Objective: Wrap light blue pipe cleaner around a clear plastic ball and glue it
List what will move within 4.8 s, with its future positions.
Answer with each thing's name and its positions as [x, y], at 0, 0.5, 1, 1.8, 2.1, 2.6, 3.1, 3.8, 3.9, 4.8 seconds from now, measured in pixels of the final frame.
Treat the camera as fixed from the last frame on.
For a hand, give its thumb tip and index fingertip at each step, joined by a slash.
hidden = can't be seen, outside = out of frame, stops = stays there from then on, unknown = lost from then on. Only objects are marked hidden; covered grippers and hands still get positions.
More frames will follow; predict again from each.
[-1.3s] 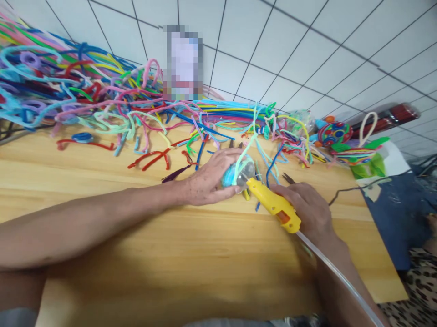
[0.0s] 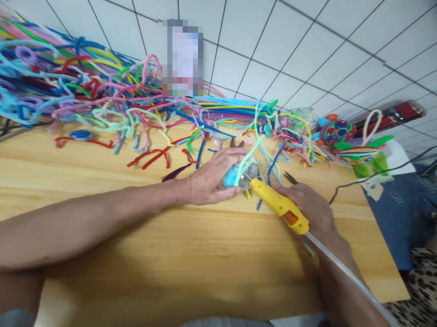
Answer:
right hand: [278, 200]/[268, 191] [281, 198]/[271, 192] [280, 198]/[272, 194] [279, 200]/[271, 196] [278, 199]/[271, 195] [278, 201]/[270, 198] [276, 204]/[274, 202] [282, 202]/[274, 198] stops

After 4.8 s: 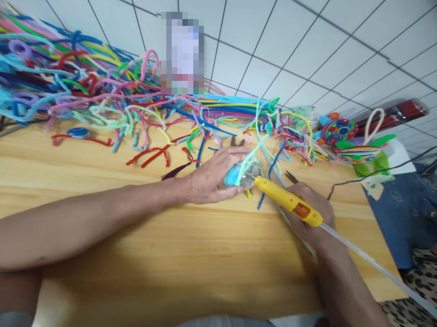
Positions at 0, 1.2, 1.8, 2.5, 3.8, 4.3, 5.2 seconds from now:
yellow hot glue gun: [290, 201] hidden [350, 197] stops
light green pipe cleaner: [247, 158] [249, 158] [252, 157] [260, 166] stops
left hand: [239, 190]/[256, 161] [240, 190]/[251, 160] [241, 190]/[258, 158] [240, 184]/[257, 161] [237, 185]/[257, 164] [243, 179]/[255, 166] [240, 180]/[252, 169]

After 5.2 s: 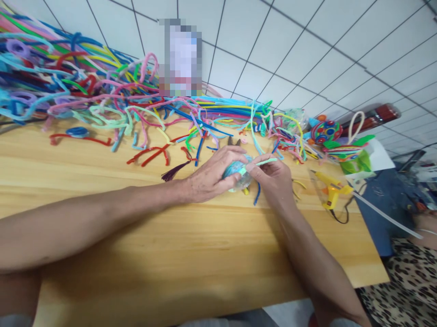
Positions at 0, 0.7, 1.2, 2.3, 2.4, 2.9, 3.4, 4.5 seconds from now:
light green pipe cleaner: [255, 164] [250, 161] [245, 160] [245, 160] [245, 159] [238, 171] [240, 172] [241, 173]
left hand: [238, 176]/[248, 166] [236, 175]/[247, 171] [233, 175]/[245, 165] [234, 176]/[246, 166] [234, 178]/[246, 166] [234, 181]/[247, 169] [234, 182]/[249, 166] [237, 186]/[248, 159]
right hand: [243, 164]/[250, 167] [260, 168]/[272, 152] [235, 183]/[246, 163] [235, 182]/[246, 164] [235, 182]/[246, 164] [235, 186]/[247, 163] stops

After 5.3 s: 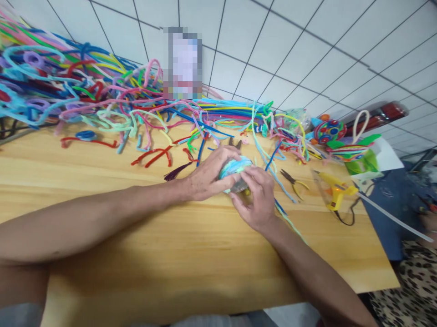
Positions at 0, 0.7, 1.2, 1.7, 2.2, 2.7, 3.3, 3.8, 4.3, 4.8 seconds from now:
right hand: [232, 191]/[241, 172] [236, 189]/[244, 169] [234, 192]/[250, 169] [237, 190]/[246, 169] [234, 192]/[245, 170] [235, 193]/[243, 172] [243, 190]/[253, 165] [245, 188]/[249, 168] [245, 187]/[248, 168] [242, 189]/[246, 172]

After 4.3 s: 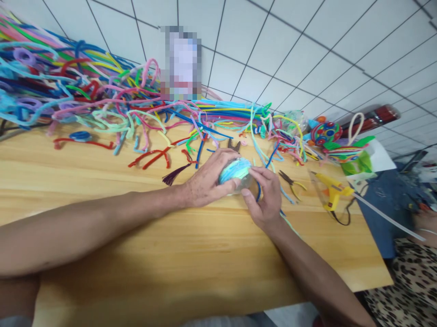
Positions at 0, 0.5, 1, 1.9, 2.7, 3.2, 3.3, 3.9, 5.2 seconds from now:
right hand: [244, 189]/[248, 170] [241, 191]/[246, 174] [250, 183]/[249, 175] [248, 183]/[247, 184] [248, 189]/[251, 175] [243, 190]/[247, 172] stops

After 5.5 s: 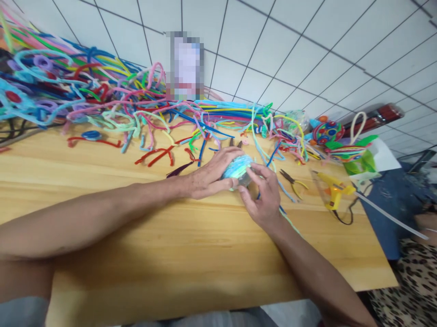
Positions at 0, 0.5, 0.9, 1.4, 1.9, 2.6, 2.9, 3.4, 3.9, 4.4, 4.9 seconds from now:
light green pipe cleaner: [241, 173] [241, 170] [235, 173] [233, 169] [233, 169] [234, 171] stops
left hand: [237, 185]/[249, 156] [237, 183]/[249, 151] [236, 178]/[246, 171] [234, 172]/[245, 164] [234, 172]/[241, 162] [235, 168]/[242, 163] stops
right hand: [240, 186]/[245, 168] [243, 184]/[247, 165] [242, 180]/[247, 161] [240, 177]/[242, 157] stops

